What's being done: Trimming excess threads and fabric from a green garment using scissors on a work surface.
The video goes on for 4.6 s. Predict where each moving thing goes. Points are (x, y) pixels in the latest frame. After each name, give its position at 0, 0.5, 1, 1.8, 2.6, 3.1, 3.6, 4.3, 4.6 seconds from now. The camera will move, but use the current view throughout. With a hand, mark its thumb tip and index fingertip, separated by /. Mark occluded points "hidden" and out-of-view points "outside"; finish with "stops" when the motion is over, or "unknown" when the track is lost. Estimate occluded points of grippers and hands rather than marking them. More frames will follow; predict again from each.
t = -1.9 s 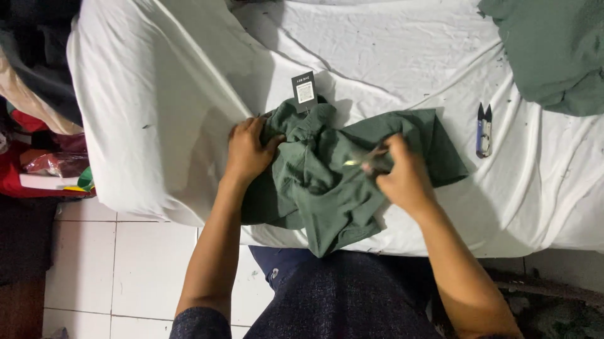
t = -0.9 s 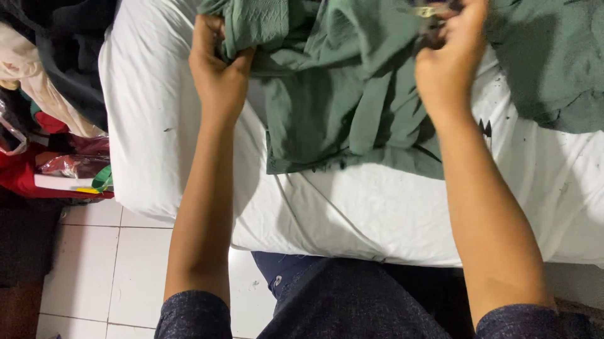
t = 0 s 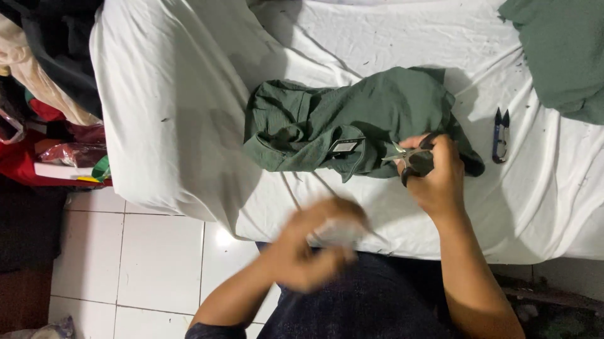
black-handled scissors: (408, 157) (383, 154) (400, 152) (459, 138) (394, 164) (409, 166) (374, 173) (370, 167) (386, 161)
right hand: (396, 161)/(411, 146) (370, 160)/(384, 142) (383, 156)/(398, 140) (422, 138)/(444, 128) (371, 157)/(390, 154) (377, 161)/(400, 154) (361, 174)/(370, 162) (358, 164)/(371, 157) (367, 159)/(385, 152)

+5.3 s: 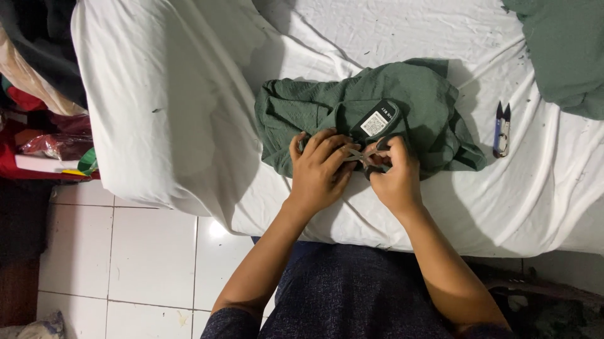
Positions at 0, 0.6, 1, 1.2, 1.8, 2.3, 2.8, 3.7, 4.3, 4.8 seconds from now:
black-handled scissors: (367, 156) (403, 183) (396, 182) (400, 188) (385, 193) (382, 193) (378, 193) (371, 201) (365, 197) (365, 197)
left hand: (354, 159)/(355, 151) (353, 153)/(349, 148) (356, 157)/(358, 154) (359, 153)/(359, 158) (350, 164)/(356, 168) (347, 166)/(349, 168) (359, 166)/(358, 163) (344, 169)/(347, 169) stops
right hand: (370, 157)/(377, 150) (378, 181)/(398, 172) (374, 194)/(401, 152) (372, 199)/(402, 166) (369, 211)/(392, 177) (377, 213)/(394, 182) (378, 213)/(378, 208) (380, 209)/(373, 226) (371, 206)/(367, 223) (369, 205)/(368, 221)

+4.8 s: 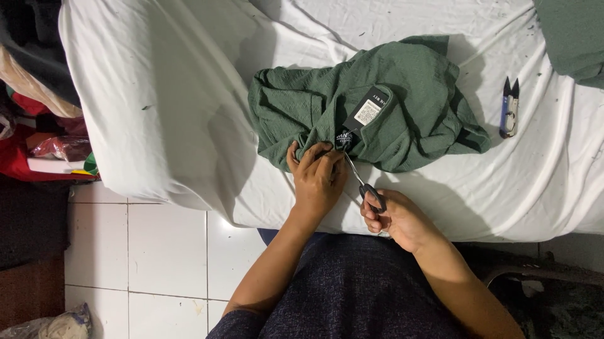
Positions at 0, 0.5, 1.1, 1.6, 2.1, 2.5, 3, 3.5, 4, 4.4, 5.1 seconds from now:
green shirt with hang tag: (366, 104) (366, 104) (364, 99) (363, 103) (359, 105) (359, 108) (361, 131) (361, 133) (361, 132) (361, 130) (356, 134)
black-handled scissors: (363, 186) (378, 190) (355, 133) (361, 134) (383, 130) (405, 153) (397, 165) (398, 165) (381, 167) (396, 172) (410, 206)
left hand: (337, 157)/(340, 157) (343, 172)/(340, 172) (327, 155)/(307, 126) (290, 138)/(296, 134) (281, 135)/(290, 133) (278, 152)/(280, 146) (297, 181)/(284, 155) (273, 175)/(273, 176) (295, 166)/(292, 140) (300, 146)/(294, 140) (250, 162)/(243, 152)
right hand: (368, 193)/(367, 210) (380, 199)/(381, 208) (353, 146)/(375, 133) (361, 144)/(378, 132) (361, 125)/(398, 119) (386, 167)/(416, 137) (383, 173)/(413, 155) (390, 170)/(408, 150) (359, 181)/(376, 154) (371, 178)/(394, 153) (396, 220)/(401, 186)

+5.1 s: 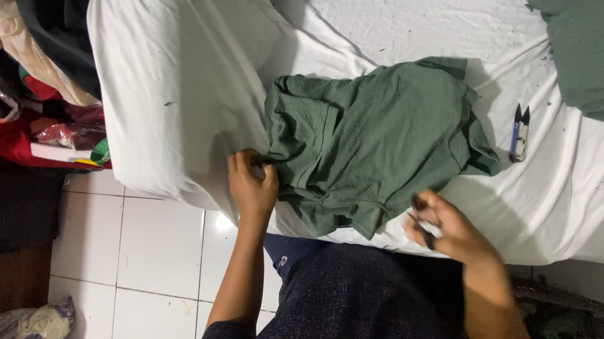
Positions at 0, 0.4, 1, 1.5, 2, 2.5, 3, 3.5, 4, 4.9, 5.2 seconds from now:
green shirt with hang tag: (373, 146) (379, 144) (375, 147) (373, 141) (372, 138) (371, 145) (366, 147) (361, 161) (375, 52) (368, 96) (365, 115)
black-handled scissors: (420, 221) (424, 182) (429, 172) (362, 165) (312, 188) (422, 184) (462, 182) (483, 153) (592, 2) (464, 154) (481, 171)
left hand: (265, 165)/(258, 155) (342, 120)/(340, 113) (245, 174)/(246, 178) (310, 185)/(300, 169) (310, 187)/(304, 177) (237, 187)/(236, 185) (314, 185)/(315, 177) (308, 147)/(279, 118) (226, 7)/(210, 14) (275, 137)/(279, 138) (258, 151)/(257, 151)
right hand: (405, 234)/(411, 201) (402, 187)/(426, 171) (414, 170)/(445, 161) (353, 166)/(372, 155) (312, 188)/(322, 173) (395, 181)/(426, 169) (442, 180)/(477, 170) (442, 159)/(494, 145) (541, 3)/outside (454, 157)/(487, 141) (475, 187)/(500, 165)

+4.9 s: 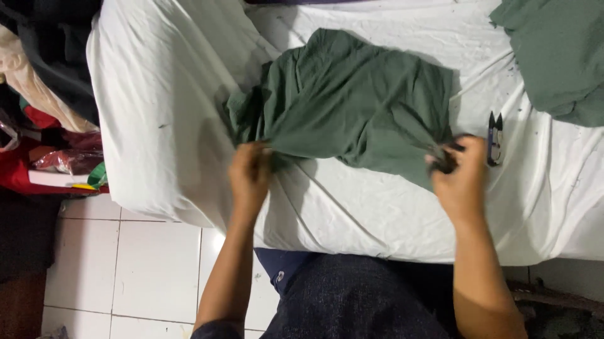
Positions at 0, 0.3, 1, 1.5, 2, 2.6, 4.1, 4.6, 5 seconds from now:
green shirt with hang tag: (349, 108) (348, 125) (347, 124) (352, 126) (349, 129) (347, 151) stops
black-handled scissors: (442, 157) (459, 173) (397, 165) (442, 210) (412, 173) (434, 216) (401, 146) (412, 147) (413, 163)
left hand: (263, 150)/(267, 150) (248, 164)/(247, 164) (271, 170)/(276, 161) (273, 172)/(277, 162) (314, 201)/(309, 201) (288, 202)/(289, 204) (284, 144)/(282, 141) (272, 232)/(271, 230) (281, 218)/(272, 223)
right hand: (433, 161)/(460, 144) (456, 188)/(475, 166) (392, 169)/(408, 154) (426, 226)/(431, 190) (399, 175)/(422, 160) (418, 222)/(430, 204) (394, 150)/(411, 137) (402, 150)/(424, 137) (394, 161)/(424, 152)

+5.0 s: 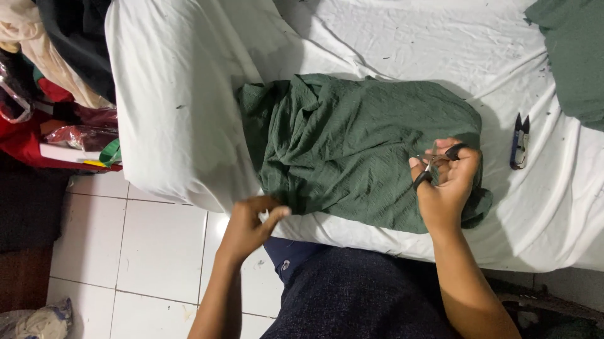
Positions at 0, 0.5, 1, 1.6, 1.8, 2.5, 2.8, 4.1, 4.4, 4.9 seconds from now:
green shirt with hang tag: (363, 151) (361, 152) (365, 151) (389, 104) (364, 134) (364, 134) (364, 135) (366, 132) (368, 133) (364, 137)
black-handled scissors: (434, 163) (441, 165) (461, 130) (583, 77) (472, 119) (382, 173) (376, 166) (408, 163) (399, 167) (395, 188)
left hand: (295, 210)/(285, 214) (263, 133)/(270, 141) (274, 132)/(269, 118) (228, 79)/(218, 81) (320, 143)/(306, 122) (345, 165)/(332, 142) (344, 174)/(336, 154) (304, 218)/(314, 202) (377, 183)/(362, 157) (359, 167)/(360, 165)
right hand: (415, 159)/(448, 152) (428, 167)/(462, 158) (443, 138)/(477, 127) (518, 76)/(570, 74) (453, 126)/(487, 111) (366, 180)/(388, 163) (356, 171)/(374, 163) (386, 164)/(389, 161) (377, 172)/(393, 168) (392, 197)/(416, 193)

